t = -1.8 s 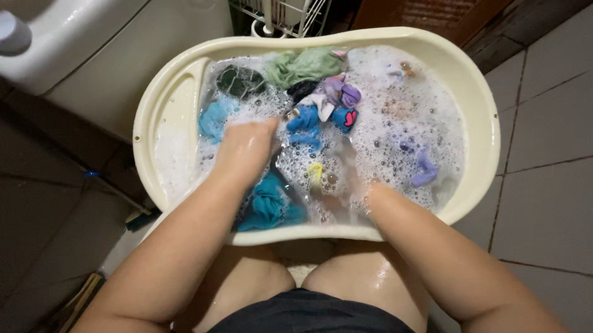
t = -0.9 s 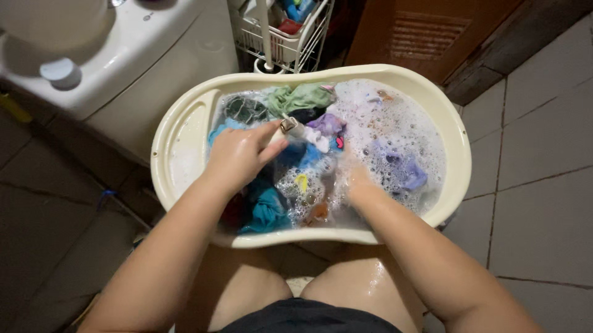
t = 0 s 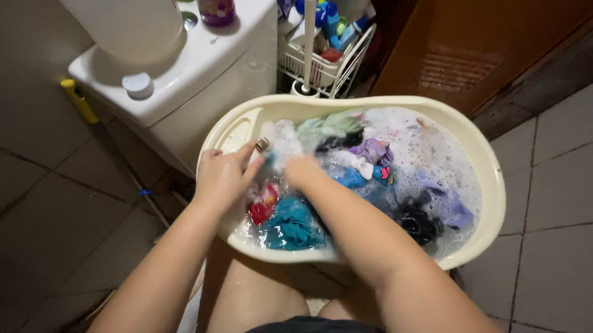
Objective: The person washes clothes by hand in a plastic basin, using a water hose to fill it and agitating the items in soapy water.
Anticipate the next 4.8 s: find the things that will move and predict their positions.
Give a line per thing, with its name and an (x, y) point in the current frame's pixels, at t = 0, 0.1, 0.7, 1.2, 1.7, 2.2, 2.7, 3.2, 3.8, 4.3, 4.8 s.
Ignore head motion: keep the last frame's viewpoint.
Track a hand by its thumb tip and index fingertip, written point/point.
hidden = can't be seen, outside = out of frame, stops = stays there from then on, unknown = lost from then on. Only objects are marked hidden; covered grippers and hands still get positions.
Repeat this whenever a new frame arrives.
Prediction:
bunch of wet colorful clothes: (289, 180) (289, 177) (334, 137) (336, 175) (358, 168) (358, 168) (367, 168) (369, 172) (347, 171) stops
left hand: (262, 162)/(256, 143) (261, 163)/(257, 145) (266, 164)/(260, 147) (267, 166)/(260, 148) stops
right hand: (285, 182)/(286, 168) (283, 185)/(285, 168) (354, 151)/(351, 113) (339, 207)/(334, 164) (282, 209)/(274, 186) (291, 222)/(271, 201) (325, 188)/(310, 151) (318, 191)/(301, 172) (289, 149)/(286, 135) (280, 183)/(281, 173) (265, 218)/(275, 181)

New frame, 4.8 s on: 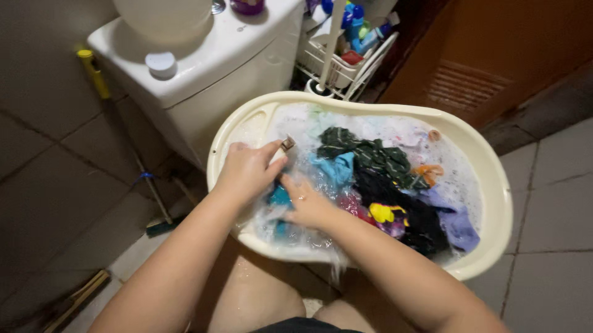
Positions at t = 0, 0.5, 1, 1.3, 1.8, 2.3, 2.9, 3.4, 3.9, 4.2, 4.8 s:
white hose sprayer: (281, 151) (282, 151) (302, 147) (382, 167) (446, 166) (490, 174) (450, 183) (419, 180) (408, 171) (405, 173) (419, 183)
cream plastic basin: (359, 183) (359, 183) (359, 183) (359, 183) (359, 183) (359, 183) (359, 183) (365, 180) (375, 187) (372, 186) (365, 189)
left hand: (285, 159)/(281, 144) (285, 159)/(282, 145) (306, 158)/(301, 141) (385, 176)/(383, 158) (446, 174)/(441, 155) (491, 190)/(486, 173) (454, 194)/(451, 175) (420, 194)/(416, 175) (412, 182)/(408, 162) (410, 186)/(406, 165) (424, 195)/(421, 170)
right hand: (272, 212)/(285, 175) (277, 199)/(282, 177) (376, 170)/(376, 159) (403, 170)/(433, 134) (397, 181)/(399, 168) (410, 214)/(404, 207) (413, 198)/(410, 193) (489, 192)/(491, 187) (496, 198)/(506, 195) (494, 202)/(507, 199) (489, 205)/(500, 202)

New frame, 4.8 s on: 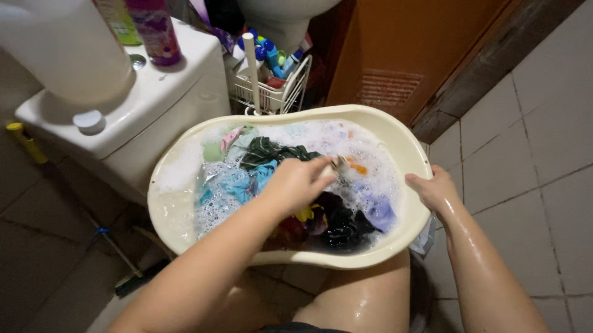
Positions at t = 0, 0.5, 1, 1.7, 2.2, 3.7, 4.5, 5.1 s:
white hose sprayer: (329, 169) (324, 166) (355, 144) (390, 206) hidden (300, 202) (267, 123) (354, 147)
left hand: (332, 178)/(329, 159) (329, 176)/(325, 159) (358, 156)/(356, 144) (389, 218)/(380, 213) (334, 212)/(332, 208) (300, 213)/(304, 203) (271, 132)/(266, 127) (354, 155)/(356, 147)

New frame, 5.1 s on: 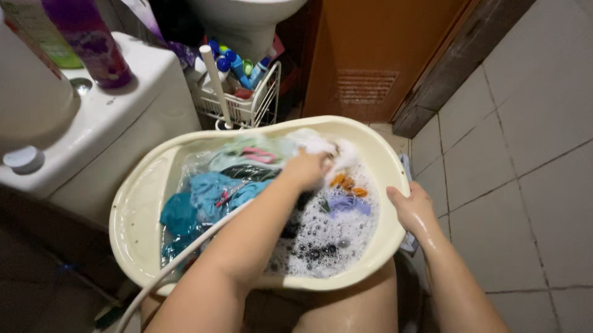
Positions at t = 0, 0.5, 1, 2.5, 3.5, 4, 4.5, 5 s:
white hose sprayer: (327, 157) (323, 166) (297, 155) (284, 204) (246, 168) (242, 164) (280, 213) (284, 197)
bunch of wet colorful clothes: (250, 192) (250, 192) (250, 192) (254, 198) (257, 197) (257, 198) (258, 196) (263, 191)
left hand: (328, 167)/(329, 157) (322, 172)/(321, 159) (300, 164)/(295, 154) (281, 214)/(283, 203) (246, 171)/(246, 165) (240, 172)/(238, 162) (278, 222)/(279, 208) (277, 208)/(276, 200)
right hand: (390, 189)/(400, 189) (388, 193)/(400, 193) (316, 204)/(334, 156) (288, 226)/(291, 193) (262, 190)/(265, 153) (273, 188)/(270, 161) (298, 257)/(302, 205) (301, 216)/(296, 185)

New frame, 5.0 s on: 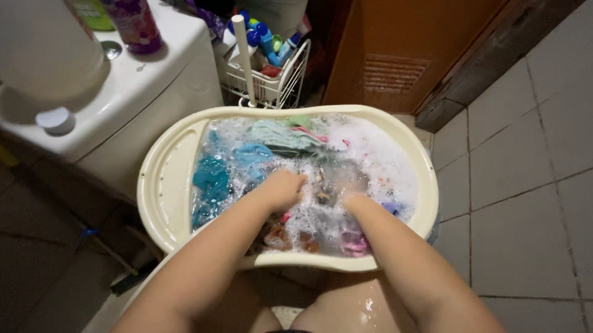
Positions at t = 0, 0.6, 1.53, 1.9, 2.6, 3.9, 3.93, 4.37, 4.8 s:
white hose sprayer: (310, 183) (302, 198) (303, 202) (304, 203) (311, 202) hidden hidden (277, 205) (298, 203)
left hand: (303, 194)/(302, 186) (292, 207)/(302, 190) (303, 210)/(309, 192) (302, 213)/(310, 192) (305, 201)/(308, 195) (396, 206)/(400, 211) (396, 206)/(400, 212) (328, 147)/(328, 151) (292, 212)/(289, 199)
right hand: (324, 204)/(320, 172) (330, 225)/(329, 195) (322, 230)/(323, 191) (322, 225)/(322, 188) (313, 216)/(318, 194) (318, 216)/(316, 199) (318, 217)/(316, 199) (321, 219)/(322, 191) (302, 207)/(320, 191)

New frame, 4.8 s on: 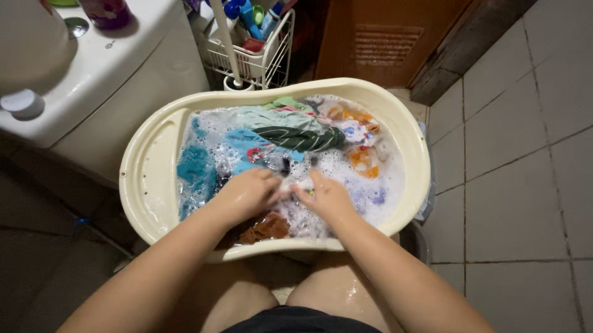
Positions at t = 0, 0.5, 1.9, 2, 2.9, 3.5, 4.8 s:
white hose sprayer: (289, 186) (288, 184) (226, 199) (226, 199) (297, 163) (283, 200) (202, 163)
left hand: (282, 196)/(279, 183) (280, 197)/(288, 180) (275, 207)/(302, 166) (275, 196)/(301, 166) (302, 193)/(311, 177) (324, 212)/(340, 213) (290, 203)/(289, 204)
right hand: (292, 190)/(311, 173) (309, 177)/(310, 179) (325, 196)/(324, 163) (329, 195)/(329, 165) (372, 141)/(357, 154) (340, 206)/(332, 208) (217, 141)/(214, 149)

